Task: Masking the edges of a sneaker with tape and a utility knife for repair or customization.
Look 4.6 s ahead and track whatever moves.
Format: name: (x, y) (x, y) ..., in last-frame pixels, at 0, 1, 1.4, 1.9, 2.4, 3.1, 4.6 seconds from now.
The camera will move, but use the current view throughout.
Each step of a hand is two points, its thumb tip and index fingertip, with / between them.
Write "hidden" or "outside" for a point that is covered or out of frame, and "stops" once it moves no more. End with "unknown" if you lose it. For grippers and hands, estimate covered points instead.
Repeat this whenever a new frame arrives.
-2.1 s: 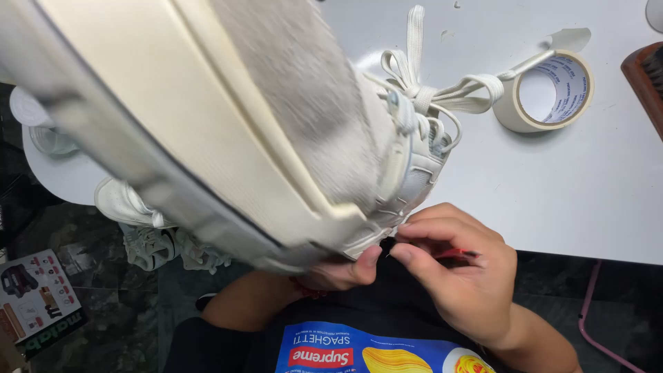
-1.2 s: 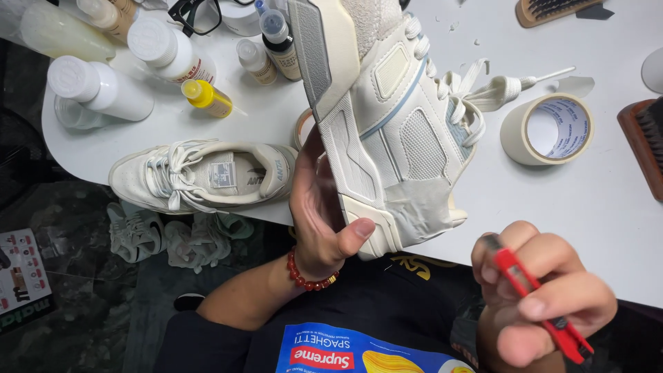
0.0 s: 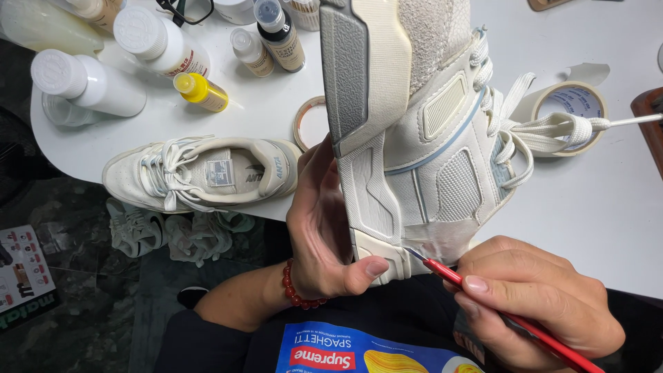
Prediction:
white and cream sneaker with taped heel: (414, 135) (410, 141) (415, 145) (421, 145) (422, 147) (414, 152) (413, 148)
red utility knife: (502, 311) (471, 311) (465, 308) (461, 307) (452, 309) (451, 317) (457, 312)
left hand: (381, 264)/(333, 136) (373, 279)/(333, 146) (376, 279)/(337, 146) (378, 274)/(338, 138) (377, 279)/(344, 139) (374, 287)/(332, 149) (377, 285)/(332, 148)
right hand: (459, 289)/(471, 272) (454, 326)/(473, 294) (462, 337)/(469, 294) (446, 330)/(462, 293) (446, 345)/(456, 310) (454, 350)/(455, 318) (452, 341)/(472, 310)

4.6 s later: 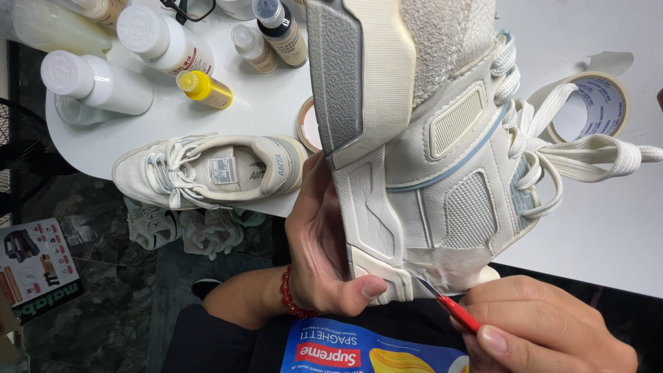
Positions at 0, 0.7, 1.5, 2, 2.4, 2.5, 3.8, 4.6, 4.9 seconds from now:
right hand: (457, 345)/(477, 316) (449, 319)/(470, 306) (447, 332)/(467, 310) (442, 333)/(461, 310) (444, 342)/(457, 311) (446, 346)/(457, 313) (451, 337)/(470, 307) (454, 343)/(470, 312) (451, 339)/(474, 312)

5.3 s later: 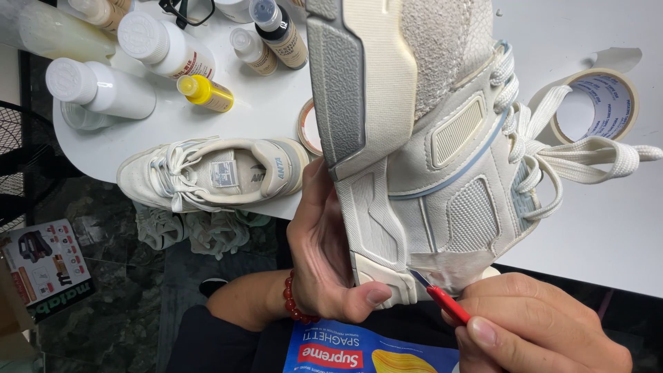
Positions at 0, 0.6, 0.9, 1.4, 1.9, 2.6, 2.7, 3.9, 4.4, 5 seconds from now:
white and cream sneaker with taped heel: (420, 150) (425, 154) (424, 153) (413, 147) (404, 144) (413, 141) (414, 139) hidden hidden hidden
red utility knife: (454, 309) (461, 315) (457, 311) (491, 323) (532, 244) (530, 229) (532, 228) (475, 281) (485, 298) (483, 281)
left hand: (382, 292)/(341, 142) (383, 295)/(344, 145) (385, 296)/(345, 145) (383, 289)/(339, 150) (405, 282)/(320, 162) (396, 262)/(326, 137) (383, 248)/(329, 117) unknown
right hand: (446, 332)/(465, 307) (459, 331)/(482, 314) (452, 324)/(474, 311) (478, 323)/(508, 310) (415, 250)/(515, 219) (416, 239)/(510, 202) (417, 236)/(512, 208) (427, 233)/(453, 262) (426, 249)/(464, 279) (423, 241)/(465, 262)

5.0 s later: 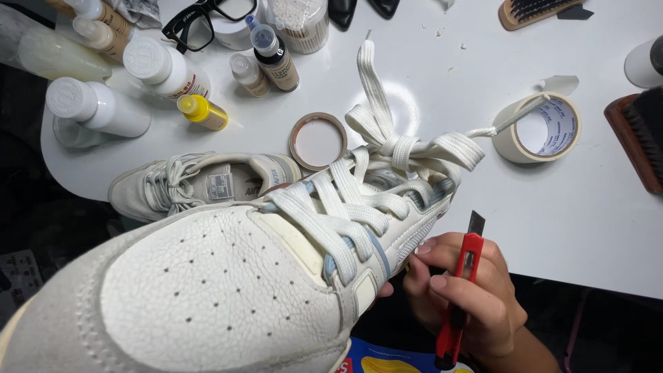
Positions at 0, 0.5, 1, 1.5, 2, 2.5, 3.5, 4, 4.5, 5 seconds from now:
white and cream sneaker with taped heel: hidden (277, 253) (281, 167) (355, 145) (399, 112) (404, 109) (375, 135) (353, 150) (349, 163) (381, 144)
red utility knife: (460, 290) (471, 327) (567, 281) (589, 137) (531, 171) (538, 172) (489, 178) (484, 182) (478, 180) (488, 234)
right hand: (406, 258)/(445, 273) (402, 302)/(441, 324) (518, 247)/(561, 249) (543, 117)/(579, 119) (458, 187)/(524, 148) (495, 171)/(522, 156) (470, 170)/(484, 167) (460, 180)/(477, 174) (461, 179)/(475, 172) (420, 240)/(475, 208)

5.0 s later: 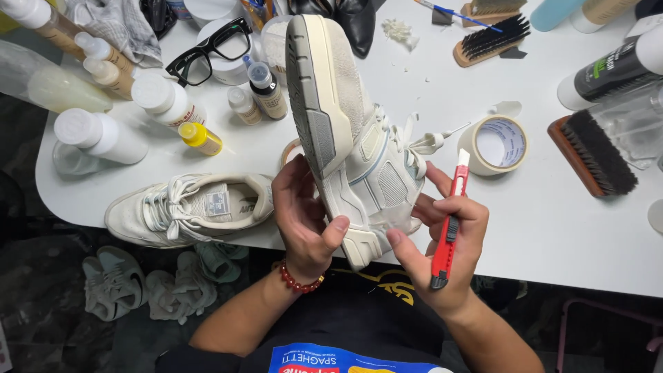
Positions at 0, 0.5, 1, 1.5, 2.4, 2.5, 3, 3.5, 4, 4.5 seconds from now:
white and cream sneaker with taped heel: (354, 150) (358, 147) (390, 111) (399, 86) (399, 82) (398, 83) (391, 86) (394, 98) (404, 105) (391, 97)
red utility knife: (450, 222) (442, 208) (481, 171) (487, 136) (483, 134) (483, 135) (469, 149) (449, 146) (502, 133) (547, 106)
left hand: (341, 217)/(299, 157) (349, 216)/(304, 155) (377, 175)/(338, 112) (388, 144)/(354, 92) (391, 153)/(353, 90) (392, 155)/(354, 92) (384, 142)/(349, 94) (390, 144)/(360, 97) (388, 145)/(365, 101) (360, 136)/(348, 92)
right hand: (394, 233)/(437, 200) (384, 222)/(432, 194) (421, 181)/(469, 152) (444, 139)/(479, 120) (431, 151)/(474, 118) (433, 151)/(476, 120) (435, 134)/(468, 127) (423, 133)/(437, 135) (464, 124)/(487, 127) (503, 96)/(538, 91)

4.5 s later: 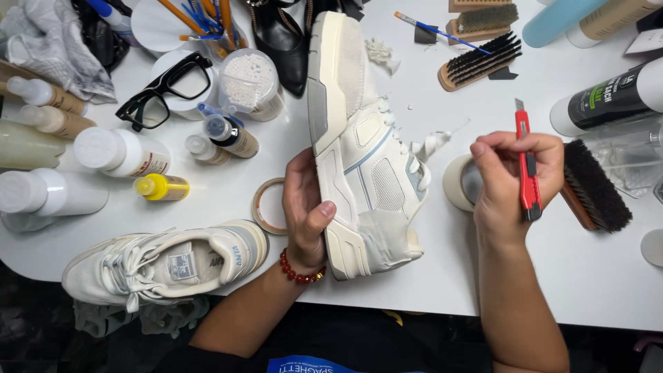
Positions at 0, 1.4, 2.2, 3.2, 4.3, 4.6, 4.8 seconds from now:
white and cream sneaker with taped heel: (363, 155) (364, 172) (387, 177) (381, 178) (332, 299) (327, 308) (300, 306)
red utility knife: (527, 162) (476, 91) (476, 143) (507, 138) (345, 251) stops
left hand: (330, 206)/(317, 146) (315, 216)/(332, 146) (343, 226)/(351, 158) (346, 214)/(345, 158) (288, 330)/(303, 262) (285, 351)/(301, 272) (260, 346)/(276, 273)
right hand: (481, 147)/(518, 144) (437, 85)/(460, 86) (410, 176)/(451, 118) (471, 133)/(472, 93) (407, 217)/(389, 204) (290, 225)/(270, 204) (289, 222)/(278, 213)

